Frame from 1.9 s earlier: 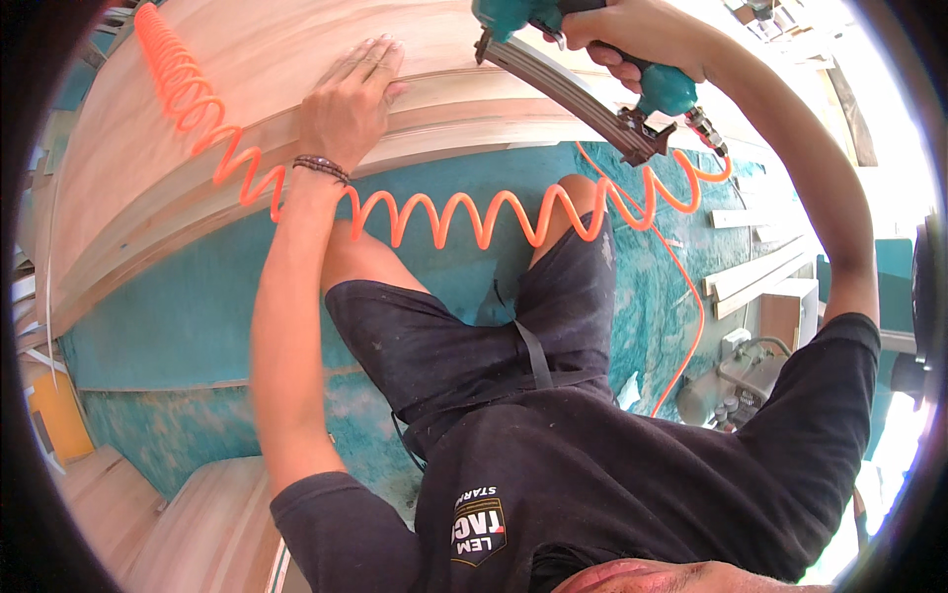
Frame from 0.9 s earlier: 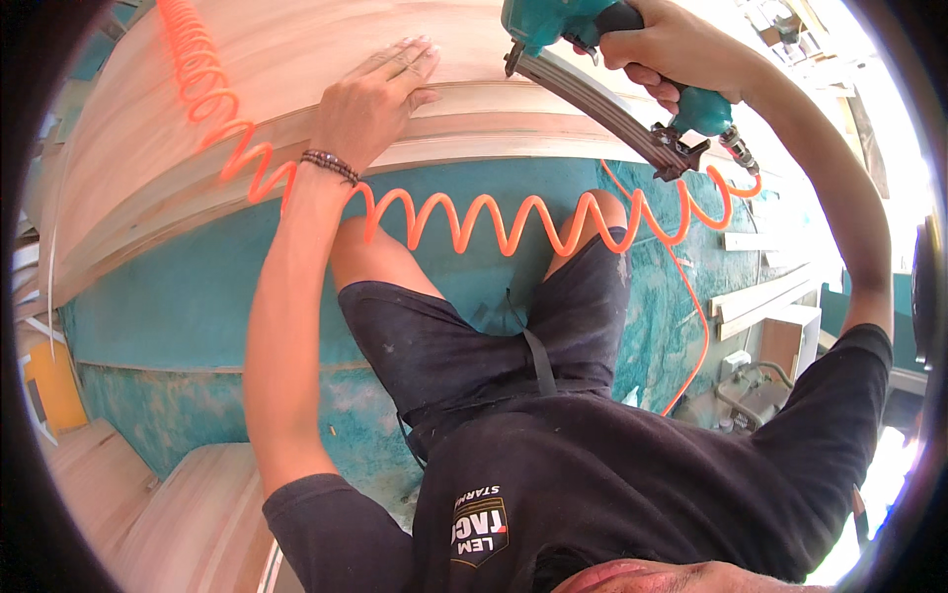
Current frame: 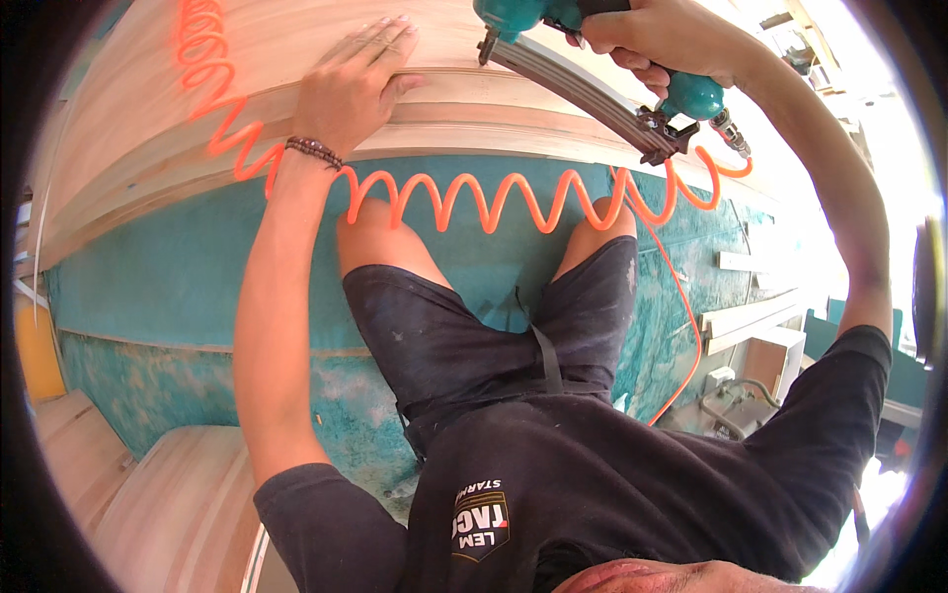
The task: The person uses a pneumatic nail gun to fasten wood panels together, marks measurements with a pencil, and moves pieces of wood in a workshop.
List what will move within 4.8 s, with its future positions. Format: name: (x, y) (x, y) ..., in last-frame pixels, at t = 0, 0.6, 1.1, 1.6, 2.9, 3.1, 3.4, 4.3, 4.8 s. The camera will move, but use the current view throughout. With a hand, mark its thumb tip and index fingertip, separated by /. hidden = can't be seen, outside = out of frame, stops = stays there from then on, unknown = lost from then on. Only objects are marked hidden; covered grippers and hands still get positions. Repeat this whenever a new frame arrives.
teal pneumatic nail gun: (592, 52) (512, 28) (507, 13) (664, 262) (717, 253) (698, 254) (689, 240) (817, 306) (826, 304)
left hand: (421, 75)/(413, 31) (341, 83)/(333, 25) (354, 72)/(339, 14) (342, 35)/(327, 17) (770, 188)/(765, 155) (772, 177)/(773, 153) (757, 163)/(767, 150) (747, 185)/(752, 139) (737, 159)/(738, 130)
right hand: (581, 41)/(599, 52) (486, 18)/(507, 27) (492, 9)/(515, 17) (655, 273)/(658, 250) (716, 251)/(711, 248) (699, 250)/(693, 247) (689, 234)/(685, 232) (820, 309)/(817, 309) (825, 317)/(824, 310)

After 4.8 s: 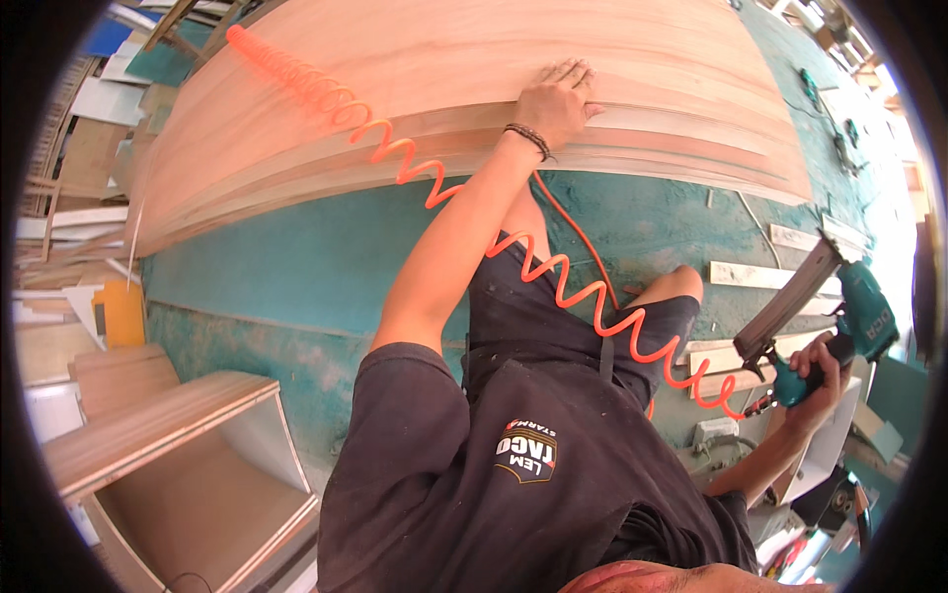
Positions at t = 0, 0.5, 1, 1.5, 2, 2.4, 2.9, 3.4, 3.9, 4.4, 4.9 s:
teal pneumatic nail gun: (829, 323) (757, 248) (687, 181) (698, 131) (692, 117) (687, 108) (689, 109) (614, 95) (574, 87) (515, 84) (481, 88)
left hand: (603, 110)/(593, 72) (597, 113)/(592, 76) (601, 116)/(600, 85) (603, 119)/(603, 87) (603, 119)/(603, 88) (603, 120)/(603, 87) (608, 120)/(604, 85) (489, 111)/(488, 75) (484, 111)/(482, 76) (380, 127)/(376, 93) (368, 131)/(361, 95)
right hand: (825, 349)/(828, 335) (750, 258)/(754, 251) (678, 190)/(684, 184) (696, 126)/(703, 137) (683, 109)/(695, 118) (680, 105)/(693, 117) (683, 104)/(699, 112) (602, 85)/(616, 92) (567, 83)/(588, 90) (504, 78)/(528, 85) (465, 83)/(491, 88)

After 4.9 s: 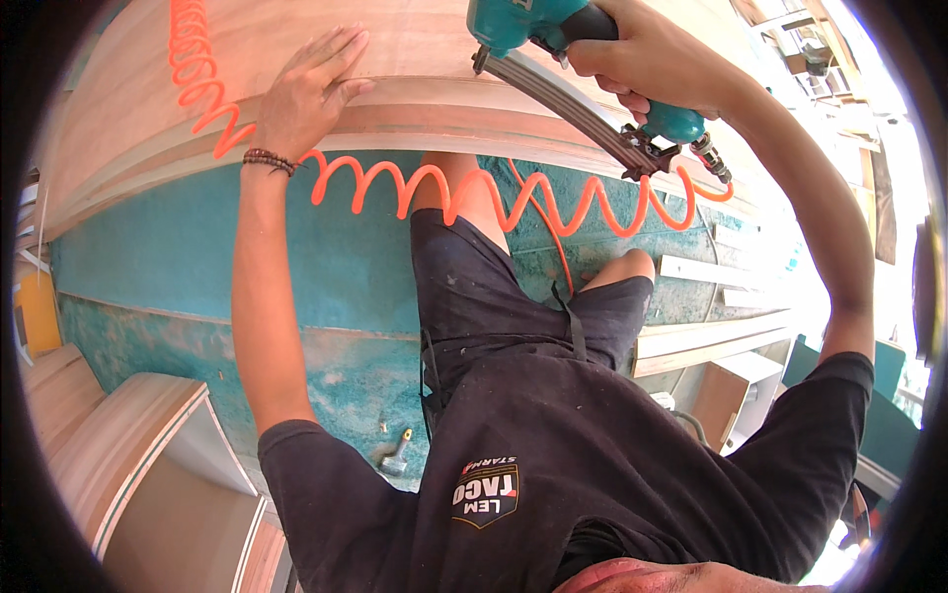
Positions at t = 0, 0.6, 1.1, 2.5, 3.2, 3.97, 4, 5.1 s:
teal pneumatic nail gun: (581, 67) (627, 89) (740, 247) (784, 211) (781, 195) (782, 194) (781, 195) (788, 182)
left hand: (366, 78)/(367, 35) (360, 93)/(342, 30) (539, 110)/(543, 61) (721, 154)/(727, 130) (721, 157)/(729, 133) (707, 150)/(716, 132) (707, 151)/(716, 133) (654, 110)/(668, 83)
right hand: (571, 57)/(586, 71) (622, 94)/(624, 91) (738, 246)/(739, 233) (788, 195)/(783, 205) (785, 183)/(781, 194) (784, 180)/(780, 191) (784, 179)/(780, 190) (786, 172)/(787, 185)

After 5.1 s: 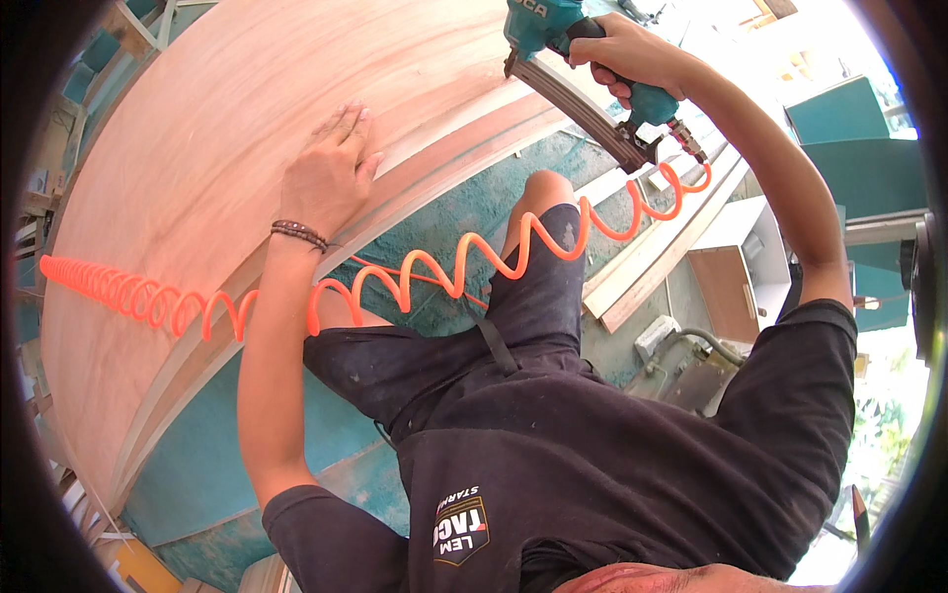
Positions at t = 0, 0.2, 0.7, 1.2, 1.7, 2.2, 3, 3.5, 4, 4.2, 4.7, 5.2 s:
teal pneumatic nail gun: (585, 67) (587, 66) (524, 57) (520, 54) (493, 56) (477, 193) (535, 222) (366, 58) (347, 47) stops
dark pencil: hidden hidden hidden hidden hidden hidden hidden hidden hidden hidden (623, 41) (548, 15)
left hand: (371, 154)/(364, 109) (337, 176)/(324, 124) (241, 256)/(195, 185) (242, 253)/(194, 186) (251, 249)/(201, 189) (257, 219)/(219, 181) (317, 34)/(301, 20) (234, 40)/(266, 46) (279, 71)/(262, 50) (394, 76)/(384, 22) (480, 100)/(473, 42) (480, 99)/(476, 41)
right hand: (571, 59)/(589, 70) (573, 58)/(589, 69) (509, 50)/(532, 61) (509, 57)/(534, 65) (485, 62)/(503, 65) (457, 215)/(447, 167) (538, 232)/(529, 220) (364, 30)/(362, 40) (679, 47)/(652, 23) (787, 176)/(774, 151) (628, 47)/(611, 35) (530, 36)/(536, 45)

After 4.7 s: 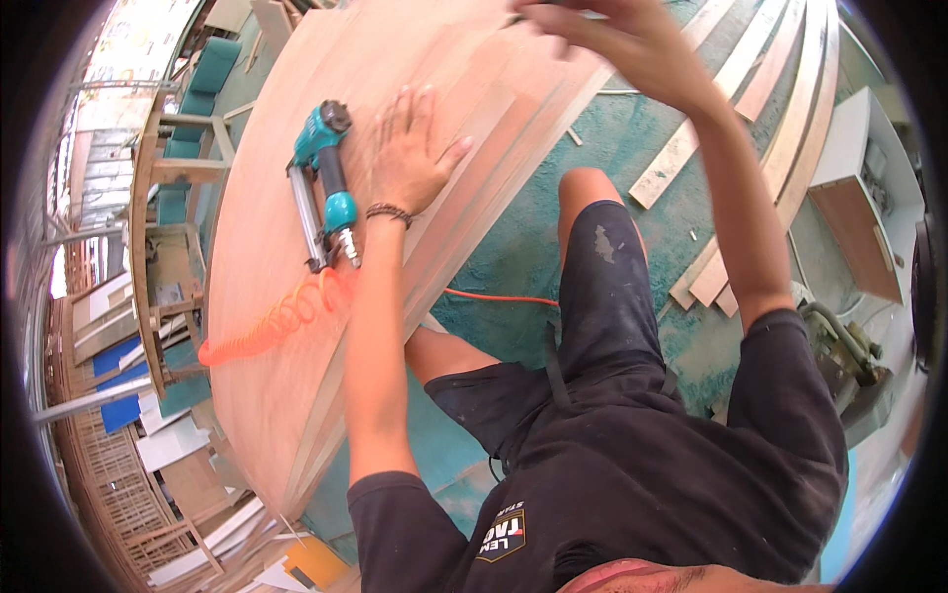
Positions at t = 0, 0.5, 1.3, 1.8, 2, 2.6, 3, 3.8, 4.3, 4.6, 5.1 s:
dark pencil: (530, 12) (469, 17) (473, 11) (496, 17) (490, 39) outside outside outside outside stops
left hand: (467, 142)/(428, 88) (467, 142)/(427, 87) (440, 86)/(412, 61) (423, 22)/(388, 22) (418, 34)/(382, 32) (419, 42)/(387, 36) (433, 57)/(402, 48) (292, 65)/(280, 76) (288, 60)/(287, 69) stops
right hand: (535, 20)/(517, 13) (463, 57)/(487, 52) (470, 55)/(492, 50) (482, 59)/(500, 62) (463, 73)/(477, 79) (473, 5)/(478, 24) outside outside (307, 17)/(305, 14) stops

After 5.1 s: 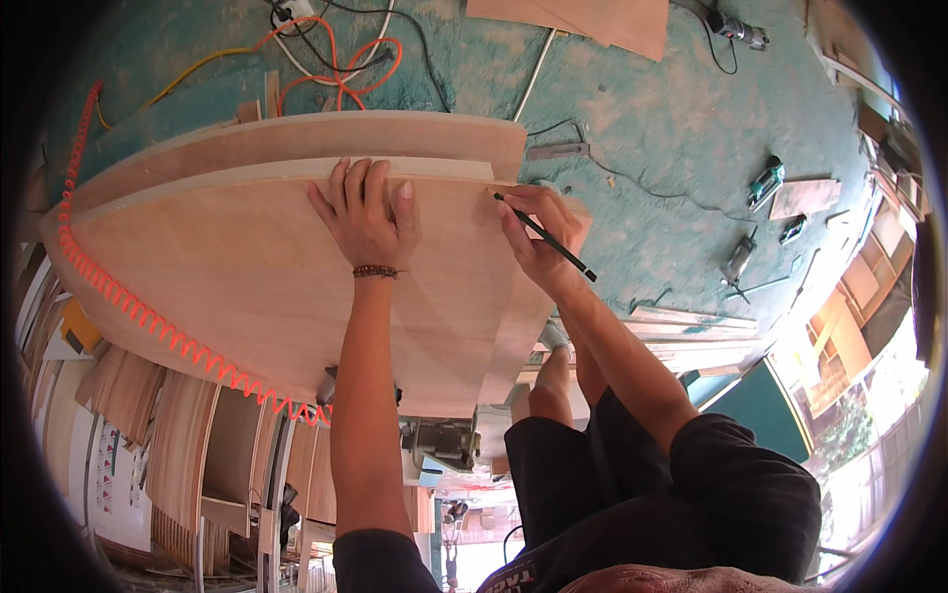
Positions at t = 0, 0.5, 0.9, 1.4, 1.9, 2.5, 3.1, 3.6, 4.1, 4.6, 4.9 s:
dark pencil: (545, 237) (575, 244) (682, 257) (761, 270) (862, 100) hidden outside hidden hidden hidden (737, 29)
long pale wood strip: hidden hidden hidden hidden hidden hidden hidden hidden hidden (574, 60) (549, 403)
left hand: (408, 183)/(385, 166) (405, 183)/(380, 153) (505, 258)/(455, 233) (493, 382)/(479, 366) (660, 271)/(642, 242) (665, 102)/(549, 97) outside/(313, 22) (529, 45)/(454, 37) unknown
right hand: (505, 210)/(513, 206) (539, 227)/(545, 219) (669, 334)/(672, 328) (754, 266)/(754, 261) (856, 82)/(847, 86) unknown

